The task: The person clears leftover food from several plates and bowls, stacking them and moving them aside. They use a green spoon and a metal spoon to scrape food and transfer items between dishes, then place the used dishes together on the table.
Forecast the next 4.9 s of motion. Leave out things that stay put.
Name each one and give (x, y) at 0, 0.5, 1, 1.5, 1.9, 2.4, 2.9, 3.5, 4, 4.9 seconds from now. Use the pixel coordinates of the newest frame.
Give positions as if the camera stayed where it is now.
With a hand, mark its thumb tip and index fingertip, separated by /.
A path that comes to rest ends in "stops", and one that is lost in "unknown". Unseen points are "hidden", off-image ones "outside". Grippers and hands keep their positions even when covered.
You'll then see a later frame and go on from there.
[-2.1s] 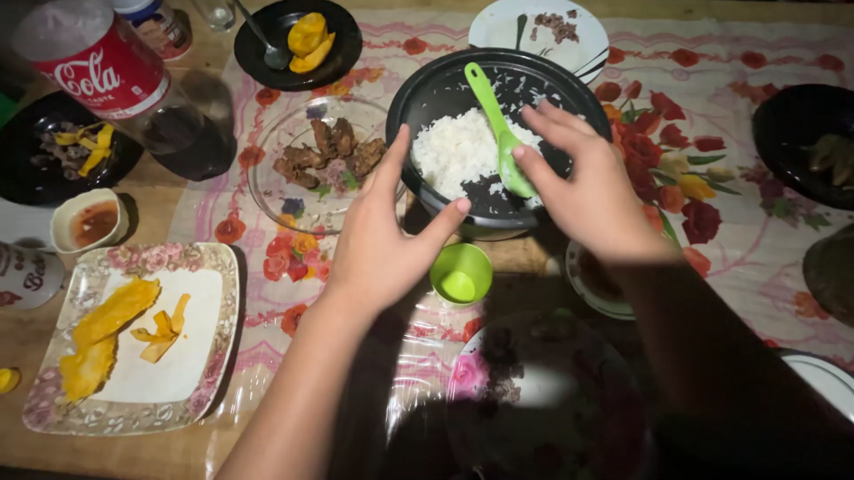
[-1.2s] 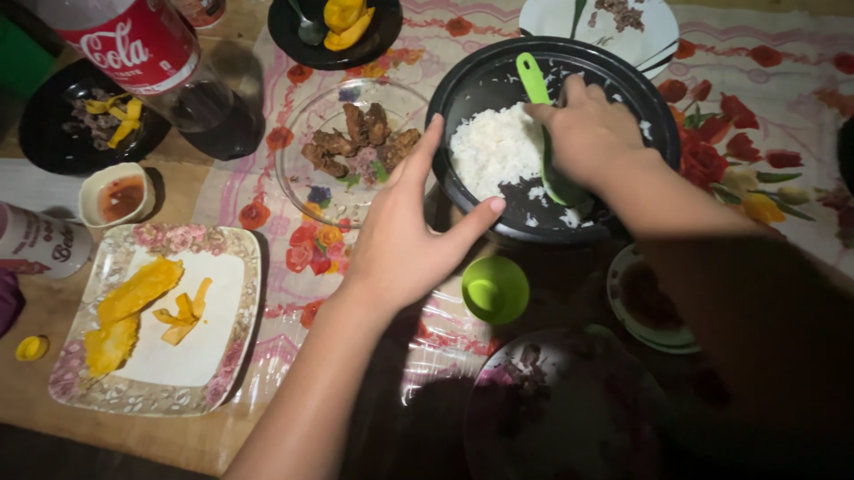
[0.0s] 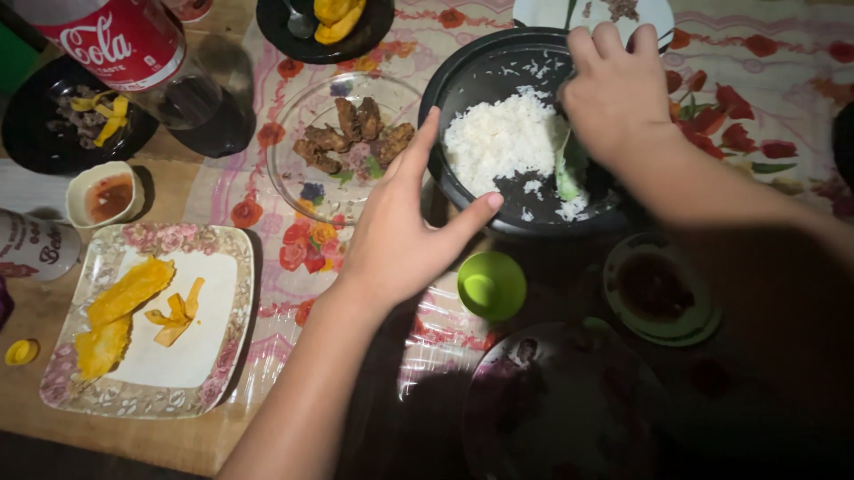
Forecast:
green plastic rice spoon: (568, 153) (580, 122) (633, 204) (631, 420) (608, 455) (604, 428) (621, 441) stops
left hand: (499, 195)/(431, 106) (542, 235)/(476, 123) (549, 288)/(487, 166) (564, 358)/(500, 219) (570, 385)/(505, 241) (560, 380)/(504, 241) (646, 397)/(591, 259) outside outside outside
right hand: (582, 94)/(579, 94) (638, 122)/(650, 104) (684, 262)/(689, 266) outside/(684, 475) outside (622, 472)/outside outside outside outside outside

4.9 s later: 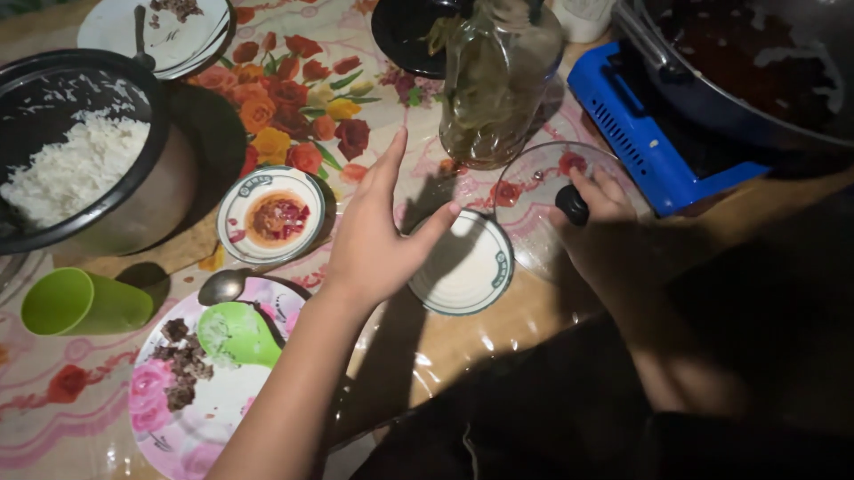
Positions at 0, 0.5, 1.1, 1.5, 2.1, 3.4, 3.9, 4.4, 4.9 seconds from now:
glass pot lid with black knob: (571, 211) (573, 215) (577, 226) (594, 267) (621, 300) (303, 208) (198, 184) (96, 155) (93, 146)
left hand: (455, 207)/(399, 128) (476, 200)/(418, 128) (480, 202)/(423, 136) (485, 211)/(427, 139) (478, 233)/(422, 159) outside outside outside outside
right hand: (552, 214)/(574, 173) (579, 216)/(580, 186) (584, 225)/(584, 197) (599, 266)/(598, 251) (622, 298)/(620, 285) (202, 235)/(181, 196) (27, 211)/(9, 164) outside outside

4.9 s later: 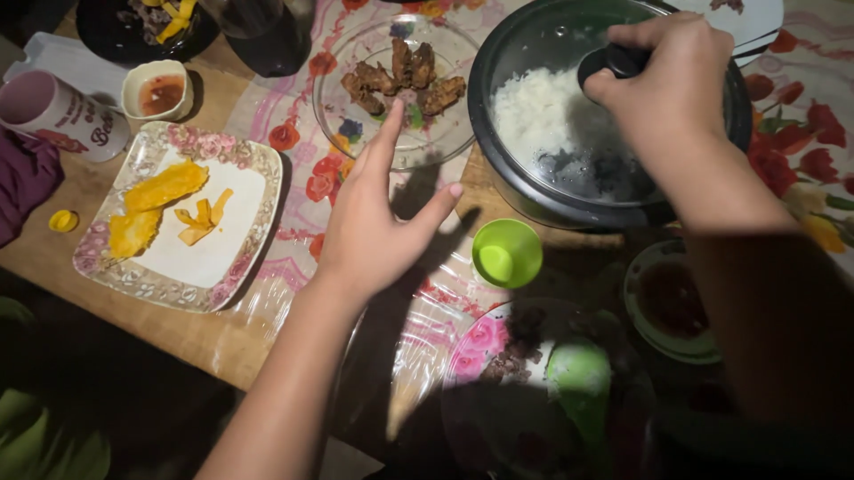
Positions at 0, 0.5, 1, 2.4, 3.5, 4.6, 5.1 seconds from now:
left hand: (458, 184)/(398, 96) (452, 183)/(393, 93) (461, 204)/(401, 109) outside/(526, 359) outside/(480, 383) (406, 369)/(359, 254) (402, 360)/(361, 249)
right hand: (597, 71)/(606, 36) (599, 88)/(605, 45) (606, 94)/(640, 21) (745, 433)/(756, 388) (713, 395)/(715, 364) (678, 393)/(680, 373) (708, 375)/(713, 376)

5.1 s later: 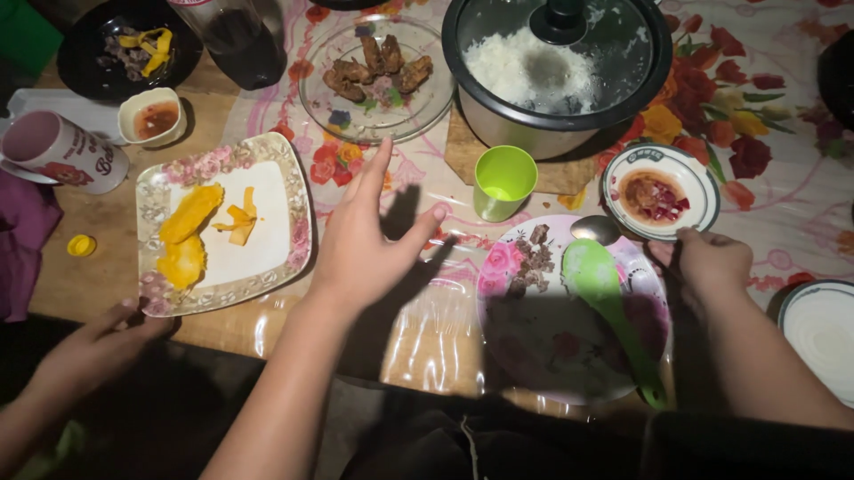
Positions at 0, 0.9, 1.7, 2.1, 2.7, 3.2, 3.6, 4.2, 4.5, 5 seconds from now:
square floral-rimmed plate: (224, 224) (224, 224) (224, 224) (224, 224) (192, 215) (141, 214) (147, 217) (223, 235) (277, 249) (402, 301)
yellow mango scraps: (200, 232) (200, 232) (200, 232) (200, 232) (183, 210) (137, 212) (139, 218) (213, 234) (263, 238) (383, 280)
left hand: (440, 211)/(386, 136) (410, 207)/(356, 131) (282, 199)/(214, 126) (234, 217)/(167, 155) (121, 216)/(78, 157) (90, 218)/(54, 162) (89, 220)/(55, 168) (172, 232)/(159, 189) (215, 240)/(208, 207) (329, 259)/(355, 250)
right hand: (682, 230)/(687, 233) (617, 173)/(611, 158) (376, 151)/(386, 124) (329, 191)/(339, 156) (307, 207)/(320, 198) (276, 221)/(292, 214) (281, 223)/(292, 217) (347, 257)/(360, 245) (410, 298)/(424, 283) (516, 383)/(528, 364)

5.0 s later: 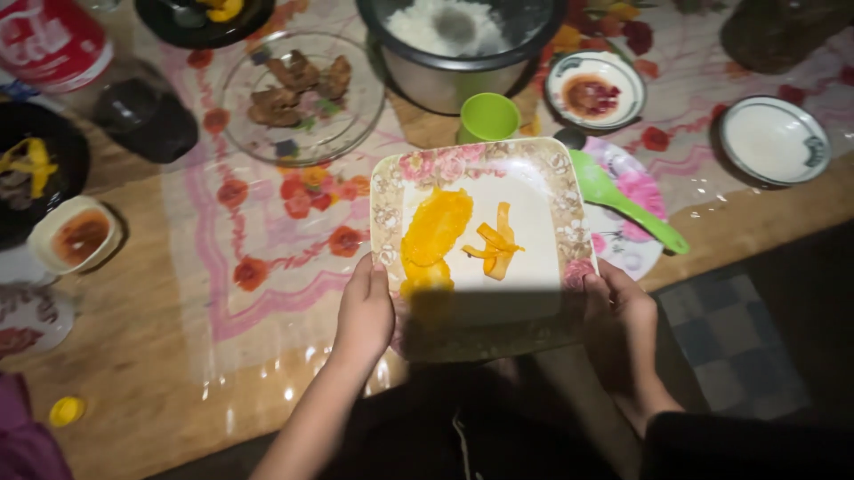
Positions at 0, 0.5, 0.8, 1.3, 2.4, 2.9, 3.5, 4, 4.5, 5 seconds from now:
green plastic rice spoon: (619, 200) (619, 200) (619, 200) (616, 180) (674, 171) (707, 166) (694, 155) (743, 144) (747, 153) (747, 153)
square floral-rimmed plate: (480, 249) (541, 252) (558, 259) (611, 271) (623, 260) (640, 244) (682, 233) (678, 231) (688, 219) (683, 218)
yellow mango scraps: (447, 245) (507, 247) (521, 256) (570, 279) (580, 271) (597, 257) (636, 250) (629, 247) (640, 236) (630, 231)
left hand: (378, 260)/(390, 245) (425, 262)/(432, 246) (439, 275)/(446, 257) (494, 307)/(490, 285) (509, 300)/(515, 287) (531, 292)/(535, 278) (580, 291)/(578, 276) (580, 285)/(559, 266) (587, 270)/(567, 251) (585, 267)/(564, 251)
right hand: (595, 271)/(592, 254) (626, 266)/(624, 259) (629, 265)/(625, 261) (650, 197)/(649, 184) (695, 193)/(699, 175) (720, 187)/(714, 182) (714, 177)/(711, 158) (724, 156)/(739, 130) (639, 265)/(609, 225) (620, 266)/(594, 233)

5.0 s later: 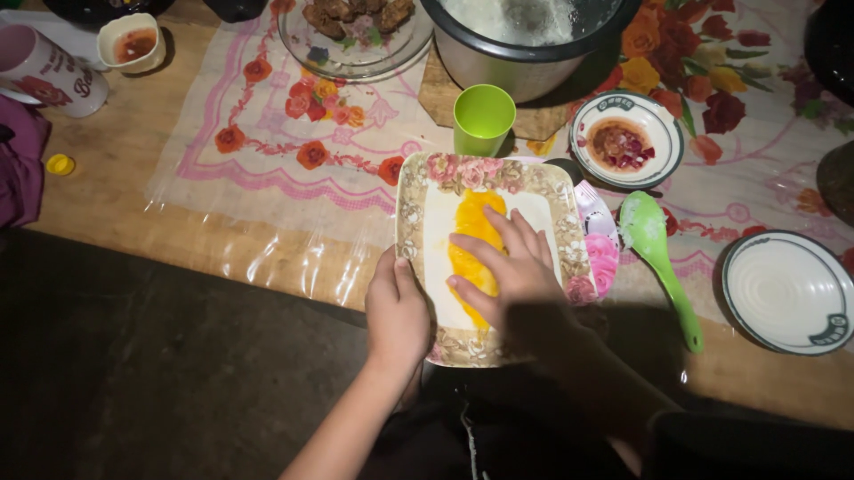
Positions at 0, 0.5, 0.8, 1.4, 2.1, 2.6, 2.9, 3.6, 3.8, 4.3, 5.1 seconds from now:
green plastic rice spoon: (657, 259) (657, 259) (657, 259) (657, 259) (657, 259) (657, 259) (657, 259) (652, 239) (669, 226) (326, 123) (253, 153)
square floral-rimmed plate: (494, 259) (487, 257) (483, 254) (477, 247) (446, 238) (412, 228) (390, 215) (353, 190) (325, 176) (251, 171) (243, 180)
yellow mango scraps: (478, 256) (525, 238) (537, 236) (541, 226) (542, 228) (546, 224) stops
left hand: (400, 257)/(408, 237) (395, 253)/(402, 236) (391, 250)/(397, 233) (389, 244)/(393, 229) (357, 222)/(363, 200) (300, 221)/(314, 202) (266, 226)/(300, 233) (221, 224)/(251, 213) (197, 214)/(232, 223) (146, 223)/(158, 212) (164, 209)/(175, 200)
right hand: (453, 285)/(454, 243) (506, 265)/(509, 226) (526, 256)/(529, 224) (541, 240)/(545, 218) (544, 238)/(557, 229) (549, 233)/(558, 225) (603, 219)/(606, 223) (659, 278)/(677, 257) (668, 272)/(695, 248) (372, 188)/(385, 146) (282, 195)/(293, 174)

